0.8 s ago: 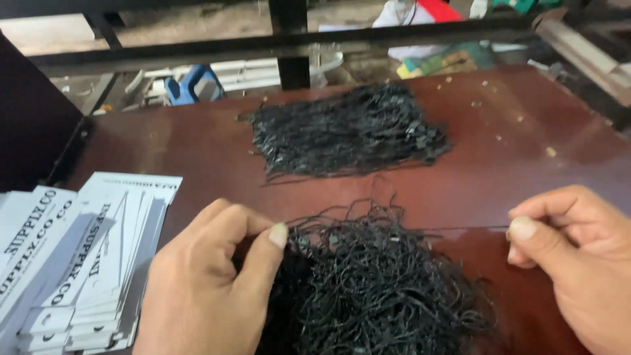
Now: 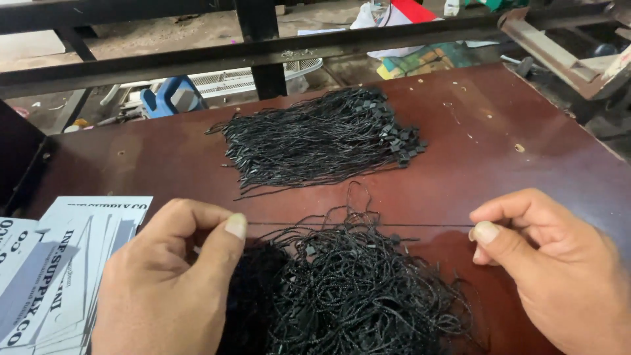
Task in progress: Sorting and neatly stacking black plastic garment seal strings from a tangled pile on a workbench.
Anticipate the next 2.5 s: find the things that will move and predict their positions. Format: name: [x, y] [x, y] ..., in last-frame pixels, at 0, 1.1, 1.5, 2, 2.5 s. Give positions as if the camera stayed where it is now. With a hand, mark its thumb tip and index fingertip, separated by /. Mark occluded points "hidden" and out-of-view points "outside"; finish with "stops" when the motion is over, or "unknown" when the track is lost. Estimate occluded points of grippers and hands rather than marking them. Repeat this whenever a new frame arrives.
black plastic seal string: [357, 225] [351, 205] [349, 198] [329, 148] [323, 126]
left hand: [246, 219]/[246, 245] [255, 186]/[264, 217] [231, 178]/[245, 209] [212, 156]/[228, 183] [239, 140]/[244, 147]
right hand: [487, 220]/[480, 207] [460, 205]/[455, 189] [484, 180]/[480, 166] [437, 117]/[434, 114] [402, 107]/[396, 105]

